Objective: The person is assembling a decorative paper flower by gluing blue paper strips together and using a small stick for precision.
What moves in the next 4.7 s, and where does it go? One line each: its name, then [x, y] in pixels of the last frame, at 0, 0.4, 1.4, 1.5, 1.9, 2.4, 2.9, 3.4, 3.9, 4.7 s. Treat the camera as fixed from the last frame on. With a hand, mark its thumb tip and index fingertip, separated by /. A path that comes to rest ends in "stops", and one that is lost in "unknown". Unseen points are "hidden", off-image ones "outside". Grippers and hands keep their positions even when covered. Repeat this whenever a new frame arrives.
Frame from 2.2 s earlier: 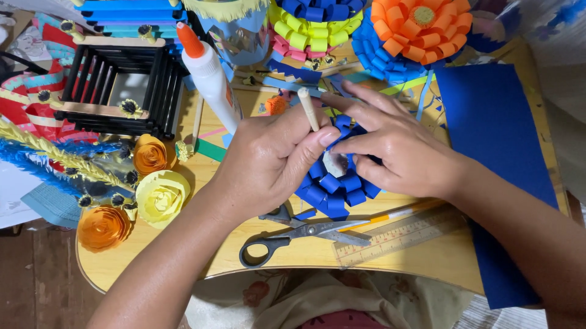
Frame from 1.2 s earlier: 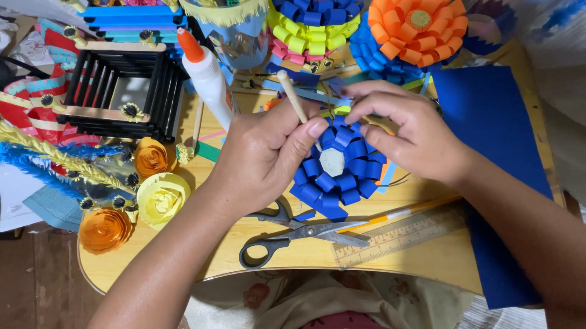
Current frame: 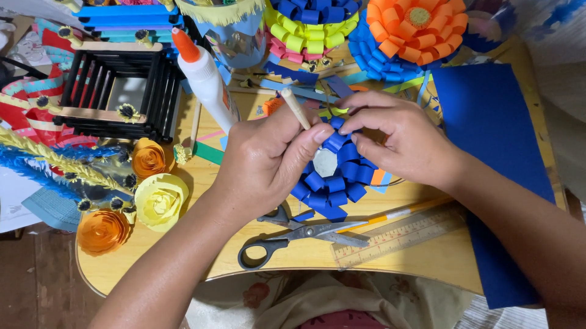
small wooden stick: [299, 113] [303, 115] [304, 123] [299, 121] [299, 118] [303, 116] [292, 108] [289, 100] [284, 104] [285, 99]
left hand: [321, 132]/[322, 129] [323, 133]/[321, 132] [326, 136]/[322, 137] [322, 136]/[320, 137] [319, 135]/[313, 142] [318, 132]/[317, 138] [312, 128]/[317, 130] [311, 123]/[317, 110] [305, 123]/[313, 114] [305, 121]/[311, 110]
right hand: [353, 137]/[341, 131] [354, 135]/[338, 131] [353, 136]/[337, 134] [353, 135]/[339, 134] [349, 136]/[327, 133] [341, 147]/[321, 145] [341, 149]/[322, 139] [340, 149]/[324, 141] [337, 155]/[321, 150] [336, 155]/[322, 151]

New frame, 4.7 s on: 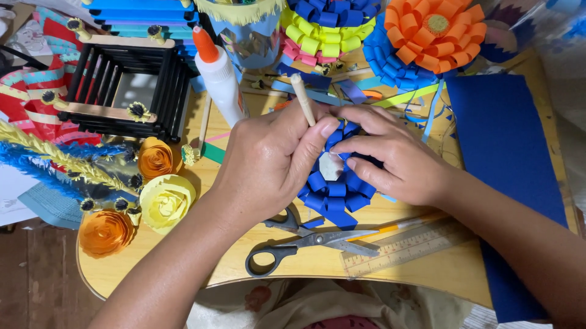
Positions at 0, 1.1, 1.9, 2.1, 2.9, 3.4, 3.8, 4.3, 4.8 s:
dark blue looped paper flower with silver center: [333, 168] [338, 168] [338, 167] [338, 168] [337, 168] [338, 169] [338, 169] [333, 163] [346, 129]
small wooden stick: [305, 104] [306, 128] [306, 130] [304, 129] [296, 114] [311, 82] [298, 115] [291, 121] hidden
left hand: [326, 128]/[330, 116] [329, 136]/[322, 144] [327, 135]/[322, 144] [327, 136]/[323, 142] [319, 128]/[315, 134] [313, 123]/[296, 129] [317, 181]/[289, 164] [290, 189]/[276, 179] [306, 158]/[298, 134]
right hand: [348, 161]/[333, 157] [358, 146]/[341, 129] [362, 154]/[343, 154] [362, 154]/[344, 147] [363, 145]/[349, 138] [368, 138]/[360, 113] [377, 130]/[374, 110] [374, 127]/[362, 104] [364, 132]/[389, 61]

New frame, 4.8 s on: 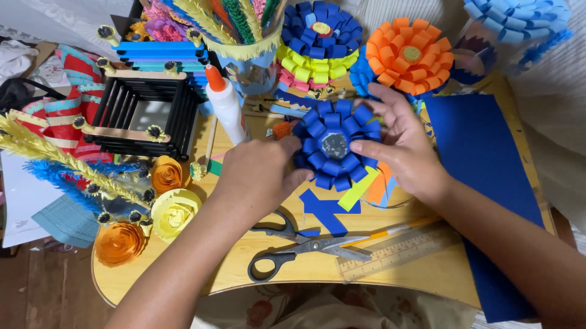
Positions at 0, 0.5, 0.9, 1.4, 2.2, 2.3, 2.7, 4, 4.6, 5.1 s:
dark blue looped paper flower with silver center: [335, 145] [350, 109] [349, 124] [348, 130] [349, 128] [348, 129] [348, 128] [352, 126] [357, 125] [354, 113]
left hand: [300, 172]/[293, 151] [293, 131]/[300, 115] [302, 137]/[313, 132] [305, 143]/[318, 137] [318, 148]/[321, 138] [317, 148]/[320, 139] [314, 140]/[304, 94] [349, 180]/[314, 90] [353, 175]/[323, 97] [350, 178]/[310, 81]
right hand: [351, 148]/[371, 86] [379, 119]/[394, 78] [397, 107]/[378, 84] [397, 111]/[378, 97] [403, 107]/[371, 92] [401, 108]/[372, 92] [400, 111]/[380, 88] [406, 111]/[383, 84] [411, 115]/[390, 81] [367, 169]/[402, 54]

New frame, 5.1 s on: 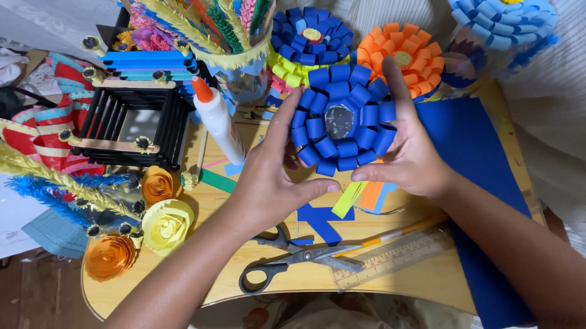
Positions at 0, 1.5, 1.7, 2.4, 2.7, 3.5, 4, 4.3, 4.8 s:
dark blue looped paper flower with silver center: [341, 121] [335, 132] [335, 134] [335, 139] [336, 141] [333, 142] [334, 146] [334, 147] [330, 145]
left hand: [339, 186]/[297, 89] [337, 188]/[293, 91] [336, 188]/[293, 88] [333, 191]/[305, 93] [332, 190]/[308, 104] [337, 195]/[305, 90] [337, 197]/[312, 95] [340, 196]/[317, 102] [334, 188]/[303, 94]
right hand: [356, 177]/[389, 60] [349, 186]/[368, 88] [348, 185]/[367, 90] [344, 206]/[364, 90] [344, 197]/[367, 92] [345, 194]/[361, 90] [343, 194]/[351, 99] [344, 191]/[348, 102] [353, 213]/[350, 94]

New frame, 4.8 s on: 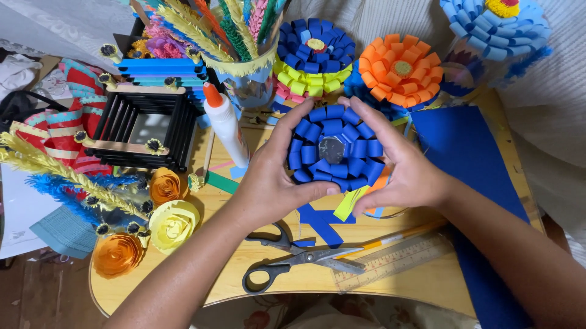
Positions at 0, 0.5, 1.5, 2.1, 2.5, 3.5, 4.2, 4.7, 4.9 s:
dark blue looped paper flower with silver center: [333, 149] [340, 177] [320, 193] [320, 193] [320, 193] [321, 191] [331, 194] stops
left hand: [338, 190]/[308, 101] [322, 167]/[312, 116] [302, 148]/[314, 133] [301, 146]/[317, 132] [300, 148]/[315, 133] [301, 166]/[318, 173] [322, 195]/[323, 200] [322, 199]/[312, 206] [320, 196]/[311, 202]
right hand: [355, 216]/[353, 101] [355, 173]/[343, 113] [403, 96]/[401, 88] [398, 93]/[400, 91] [369, 128]/[362, 126] [405, 115]/[382, 112] [384, 133]/[366, 136] [379, 136]/[367, 139] [374, 140]/[366, 141]

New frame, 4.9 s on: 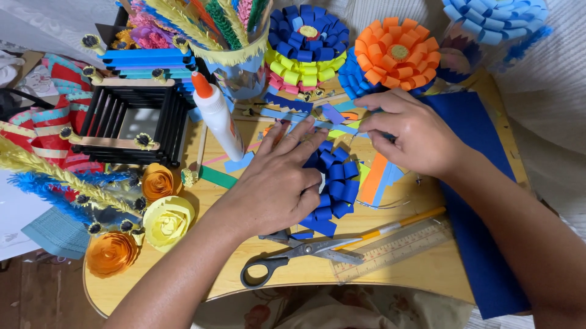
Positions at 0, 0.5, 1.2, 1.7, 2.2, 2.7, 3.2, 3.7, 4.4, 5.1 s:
thin pale paper sliver: hidden hidden [360, 141] [364, 144] [373, 147] [349, 155] [334, 156] [331, 147] [329, 156] [322, 151]
left hand: [317, 188]/[308, 195] [316, 187]/[307, 192] [316, 187]/[306, 192] [317, 187]/[308, 193] [313, 185]/[303, 190] [318, 159]/[330, 151] [322, 165]/[320, 171] [308, 157]/[312, 163] [314, 160]/[320, 168] [311, 156]/[317, 163]
right hand: [370, 130]/[362, 132] [367, 139]/[365, 135] [377, 140]/[372, 139] [383, 144]/[382, 145] [395, 143]/[389, 137] [373, 151]/[369, 147] [351, 159]/[348, 153] [362, 137]/[358, 129] [351, 157]/[342, 150] [331, 152]/[325, 146]

